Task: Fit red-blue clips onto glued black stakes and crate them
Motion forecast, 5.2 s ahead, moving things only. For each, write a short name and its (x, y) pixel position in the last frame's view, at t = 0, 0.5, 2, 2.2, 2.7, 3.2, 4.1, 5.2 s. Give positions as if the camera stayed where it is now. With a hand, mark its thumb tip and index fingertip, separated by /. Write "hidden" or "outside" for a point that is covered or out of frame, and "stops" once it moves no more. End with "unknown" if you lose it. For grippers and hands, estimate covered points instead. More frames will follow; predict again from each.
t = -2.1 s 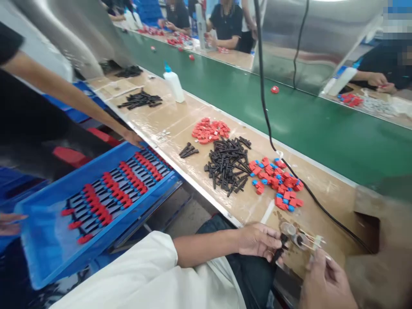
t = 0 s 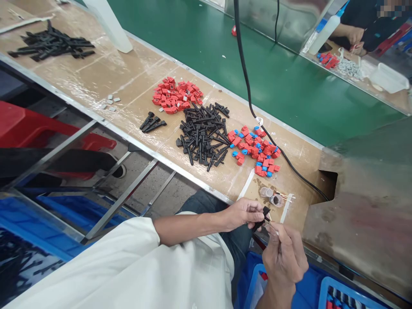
black plastic stake: (260, 221) (259, 221) (245, 213) (240, 201) (231, 190) (230, 189) (224, 187) (225, 193)
wooden cotton swab: (272, 227) (279, 221) (279, 207) stops
red and blue clip: hidden hidden hidden hidden (260, 169) (259, 167) (240, 161) (252, 182)
left hand: (269, 218)/(263, 220) (267, 221)/(261, 223) (249, 209)/(253, 212) (242, 197)/(245, 200) (232, 185)/(238, 188) (229, 183)/(235, 185) (223, 181)/(230, 183) (228, 189)/(231, 189)
right hand: (273, 227)/(270, 224) (282, 222)/(278, 219) (299, 211)/(301, 201) (282, 186)/(283, 182) (258, 171)/(262, 171) (250, 164)/(255, 162) (239, 162)/(239, 158) (253, 181)/(255, 176)

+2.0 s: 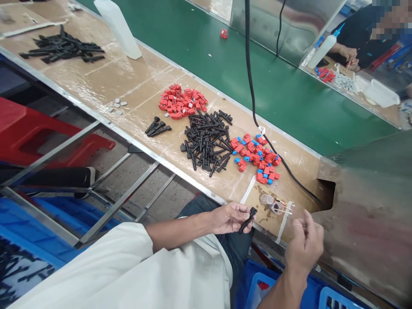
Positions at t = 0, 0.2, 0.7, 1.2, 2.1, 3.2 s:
black plastic stake: (247, 221) (242, 208) (233, 197) (233, 195) (227, 193) (228, 199)
red and blue clip: hidden hidden (261, 176) (261, 174) (242, 168) (254, 189)
left hand: (252, 216)/(254, 220) (244, 205)/(247, 207) (235, 192)/(240, 195) (232, 190)/(237, 192) (226, 188)/(232, 190) (232, 196)/(234, 195)
right hand: (299, 219)/(301, 209) (283, 195)/(284, 190) (259, 178)/(263, 178) (252, 171)/(256, 169) (241, 169)/(241, 164) (255, 189)/(256, 184)

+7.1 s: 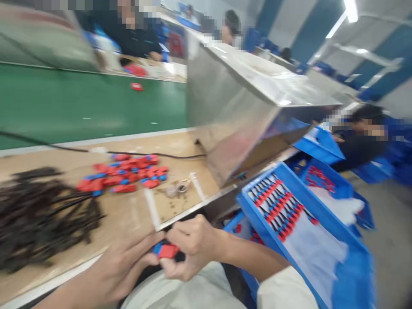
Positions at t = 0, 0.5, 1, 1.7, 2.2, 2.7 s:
black plastic stake: (167, 245) (165, 200) (163, 198) (154, 206) (172, 205) (215, 220)
red and blue clip: (166, 251) (178, 209) (174, 208) (166, 217) (185, 212) (222, 225)
left hand: (151, 257)/(166, 238) (119, 205)/(145, 192) (147, 200)/(176, 193) (144, 219)/(169, 205) (169, 201)/(185, 200) (200, 212)/(203, 212)
right hand: (164, 261)/(170, 251) (179, 200)/(167, 220) (175, 202)/(164, 218) (163, 223)/(159, 209) (187, 203)/(176, 215) (225, 219)/(214, 228)

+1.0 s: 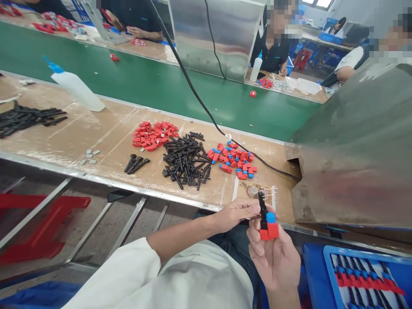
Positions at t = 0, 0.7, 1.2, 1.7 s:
black plastic stake: (263, 210) (256, 214) (262, 220) (289, 269)
red and blue clip: (270, 228) (262, 232) (272, 237) (296, 284)
left hand: (261, 208)/(275, 215) (254, 223)/(263, 220) (270, 219)/(271, 223) (283, 248)/(279, 247)
right hand: (273, 223)/(257, 229) (254, 232)/(261, 221) (276, 229)/(262, 232) (305, 282)/(284, 277)

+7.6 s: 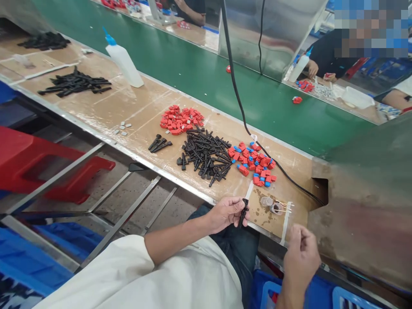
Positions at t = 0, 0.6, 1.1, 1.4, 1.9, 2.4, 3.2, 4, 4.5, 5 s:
wooden cotton swab: (283, 210) (285, 209) (289, 212) (288, 214) (293, 215) (290, 224) (279, 228) (276, 231) (277, 229) (280, 230)
black plastic stake: (243, 213) (246, 215) (256, 218) (266, 222) (270, 224) (271, 226) (268, 227) (266, 230) stops
left hand: (246, 204)/(247, 210) (252, 207)/(250, 214) (261, 216)/(262, 217) (271, 219)/(267, 225) (277, 220)/(273, 226) (278, 222)/(275, 228) (274, 224)/(268, 229) (272, 228)/(266, 232) (268, 228)/(264, 233) (272, 231)/(262, 236)
right hand: (287, 224)/(285, 224) (287, 210)/(284, 209) (293, 212)/(291, 214) (293, 216)/(289, 214) (299, 220)/(297, 218) (298, 227)/(293, 225) (284, 235)/(279, 232) (281, 239)/(276, 235) (285, 238)/(280, 234) (285, 234)/(280, 229)

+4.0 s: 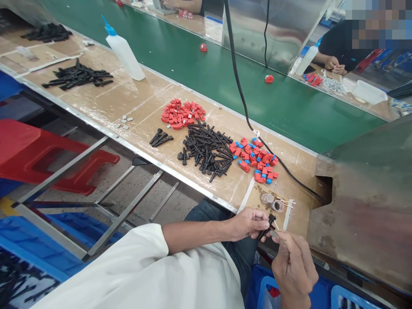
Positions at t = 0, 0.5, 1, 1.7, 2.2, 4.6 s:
wooden cotton swab: (277, 228) (278, 227) (280, 228) (292, 239) (286, 215) hidden
black plastic stake: (267, 227) (263, 227) (264, 227) (262, 232) (258, 235) (229, 189)
left hand: (273, 225)/(266, 229) (269, 225)/(265, 230) (273, 228)/(263, 233) (267, 229)/(266, 235) (266, 235)/(263, 237) (231, 186)/(236, 188)
right hand: (281, 237)/(277, 232) (286, 236)/(281, 231) (286, 232)/(281, 226) (300, 247)/(297, 244) (296, 219)/(285, 211) unknown

